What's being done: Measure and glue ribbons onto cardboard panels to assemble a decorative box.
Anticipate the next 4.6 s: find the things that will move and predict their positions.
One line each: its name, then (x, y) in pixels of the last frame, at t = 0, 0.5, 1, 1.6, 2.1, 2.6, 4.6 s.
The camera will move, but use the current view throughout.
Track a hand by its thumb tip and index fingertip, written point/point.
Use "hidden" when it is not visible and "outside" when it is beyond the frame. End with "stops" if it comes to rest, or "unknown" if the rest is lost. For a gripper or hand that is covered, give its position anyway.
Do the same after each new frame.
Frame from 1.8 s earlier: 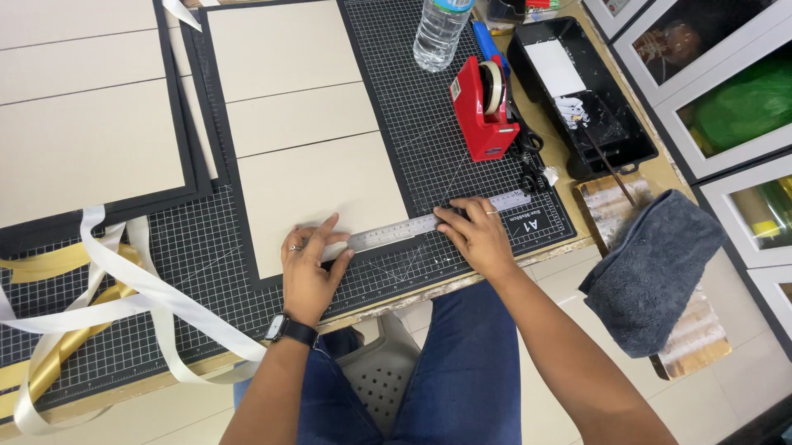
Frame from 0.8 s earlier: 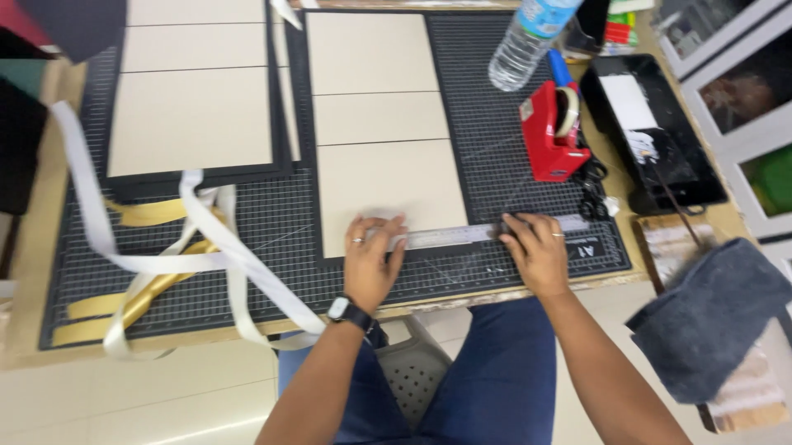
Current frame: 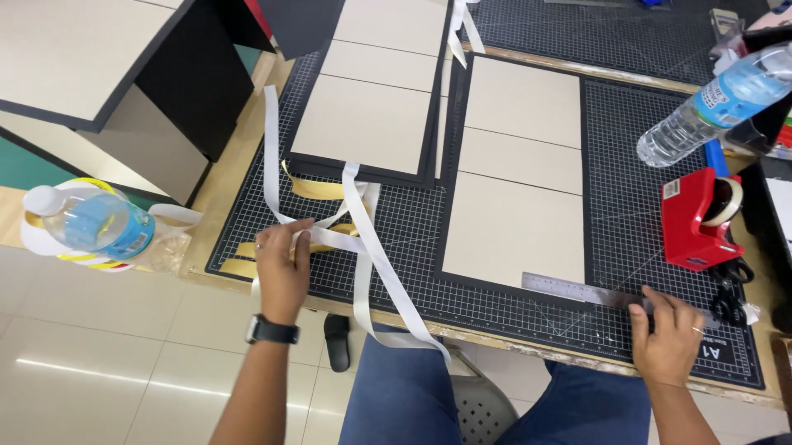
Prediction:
white satin ribbon: (275, 213) (301, 230) (291, 299) (533, 355) (536, 388) (483, 380) (502, 380)
left hand: (305, 234)/(308, 236) (302, 229)/(310, 223) (307, 356)/(269, 344) (557, 385)/(567, 372) (573, 382)/(578, 374) (517, 385)/(519, 375) (526, 389)/(523, 385)
right hand: (634, 308)/(647, 289) (642, 315)/(656, 299) (581, 351)/(586, 335) (515, 406)/(517, 412) (565, 421)/(548, 405) outside outside

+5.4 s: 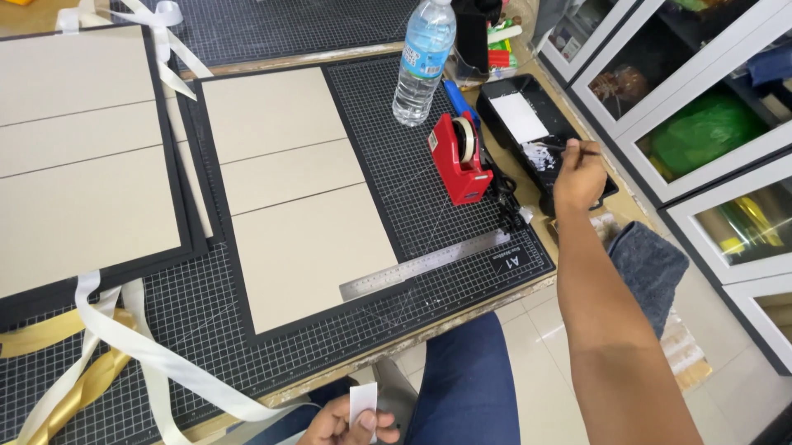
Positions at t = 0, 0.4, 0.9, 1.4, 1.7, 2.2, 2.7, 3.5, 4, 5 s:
white satin ribbon: (363, 403) (347, 403) (346, 401) (336, 424) (338, 422) (341, 421) (341, 422) (339, 413) stops
long dark glue brush: (567, 148) (578, 166) (542, 366) outside outside outside outside outside outside outside
left hand: (369, 418)/(373, 406) (359, 410)/(358, 391) (354, 409)/(351, 374) (347, 426)/(345, 384) (350, 428)/(345, 383) (351, 428)/(345, 382) (350, 427)/(349, 386) (346, 423)/(350, 387) (344, 423)/(351, 392) (344, 419)/(355, 399)
right hand: (574, 145)/(570, 152) (617, 166)/(595, 167) (606, 345)/(576, 344) outside/(468, 428) outside/(446, 420) (471, 439)/(456, 415) (463, 444)/(449, 425) (471, 426)/(454, 410) (470, 420)/(459, 408) (488, 414)/(468, 401)

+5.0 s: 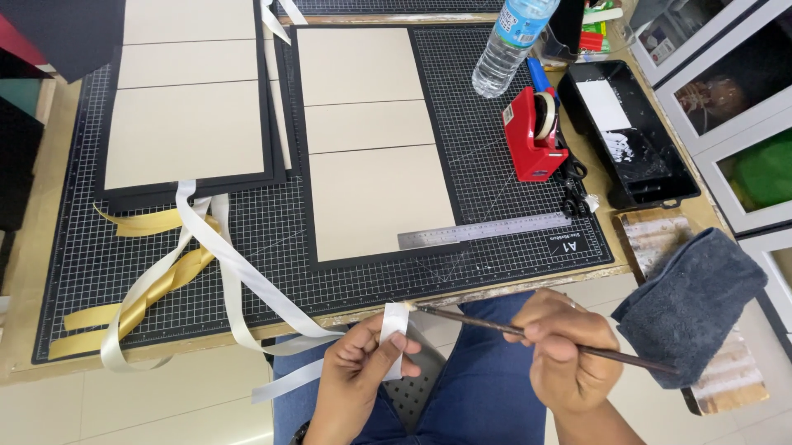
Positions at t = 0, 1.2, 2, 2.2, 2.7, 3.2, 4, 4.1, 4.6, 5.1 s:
white satin ribbon: (394, 331) (390, 343) (418, 341) (419, 359) (390, 340) (416, 338) stops
long dark glue brush: (540, 337) (664, 182) (631, 190) stops
left hand: (397, 339)/(408, 326) (401, 352)/(384, 304) (428, 364)/(385, 290) (423, 379)/(376, 293) (391, 349)/(350, 289) (369, 290)/(354, 256) (377, 266)/(370, 238) (377, 266)/(370, 238) (371, 269)/(367, 236) (375, 273)/(378, 238)
right hand: (552, 339)/(531, 330) (672, 185)/(668, 184) (478, 318)/(468, 308) (430, 361)/(394, 340) (410, 325)/(409, 331) (395, 273)/(399, 284) (394, 268)/(396, 275) stops

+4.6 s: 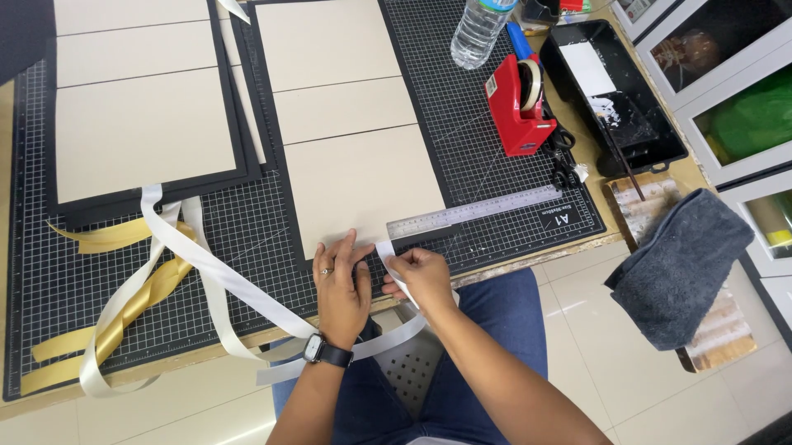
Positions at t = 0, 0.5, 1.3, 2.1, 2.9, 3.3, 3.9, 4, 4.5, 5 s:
white satin ribbon: (411, 328) (411, 329) (411, 328) (412, 328) (411, 329) (413, 331) (404, 318) (401, 318) (397, 296) (396, 290)
left hand: (361, 264)/(354, 231) (365, 268)/(365, 231) (359, 268)/(357, 228) (364, 270)/(368, 227) (365, 272)/(369, 227) (362, 272)/(368, 225) (361, 274)/(368, 229) (361, 274)/(368, 228) (361, 271)/(367, 227) (370, 278)/(364, 237)
right hand: (387, 261)/(388, 267) (385, 262)/(388, 268) (385, 259)/(388, 266) (385, 260)/(387, 267) (382, 260)/(387, 267) (397, 282)/(409, 276) (422, 375)/(419, 363) (419, 390)/(420, 374) (412, 278)/(406, 267) (402, 243)/(394, 238)

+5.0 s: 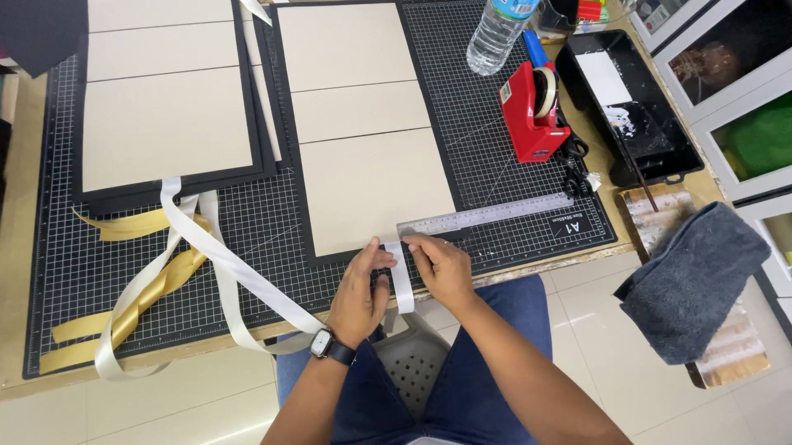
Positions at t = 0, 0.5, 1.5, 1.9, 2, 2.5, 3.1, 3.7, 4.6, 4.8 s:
left hand: (379, 277)/(374, 237) (382, 278)/(376, 237) (367, 272)/(360, 235) (368, 273)/(360, 235) (367, 273)/(361, 235) (378, 277)/(373, 235) (375, 275)/(371, 234) (367, 271)/(359, 231) stops
right hand: (411, 245)/(403, 239) (412, 246)/(404, 240) (413, 268)/(407, 270) (413, 269)/(407, 271) (413, 269)/(406, 271) (412, 268)/(407, 272) (412, 270)/(405, 272) (411, 270)/(400, 272) (569, 128)/(576, 127) (558, 111)/(548, 123)

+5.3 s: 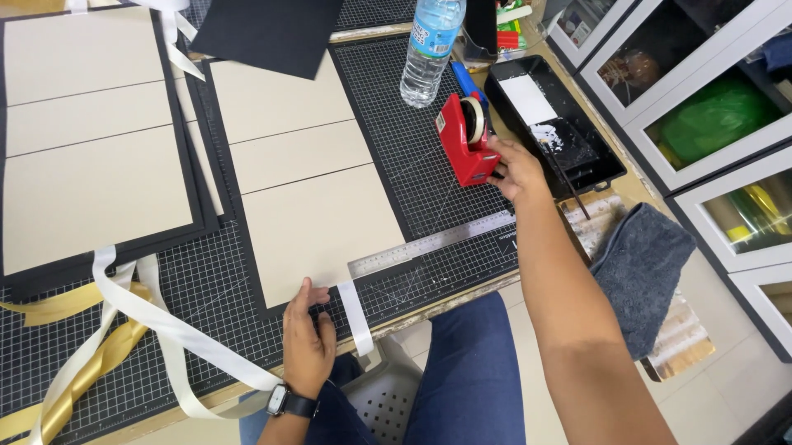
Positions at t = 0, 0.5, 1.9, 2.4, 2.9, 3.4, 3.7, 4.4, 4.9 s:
small strip of tape: hidden (491, 159) (379, 255) (347, 311) (356, 299) (342, 301) (340, 288) stops
left hand: (319, 317)/(304, 280) (320, 316)/(303, 279) (317, 310)/(311, 276) (343, 314)/(342, 302) (342, 309)/(340, 312) (327, 308)/(328, 307) (323, 295)/(323, 295) (328, 283)/(323, 283) (327, 284)/(323, 285)
right hand: (485, 144)/(493, 143) (493, 163)/(501, 168) (415, 252)/(387, 262) (379, 304)/(354, 318) (374, 272)/(351, 280) (360, 293)/(357, 294) (352, 286)/(356, 289) (353, 278)/(359, 277) (353, 278)/(359, 280)

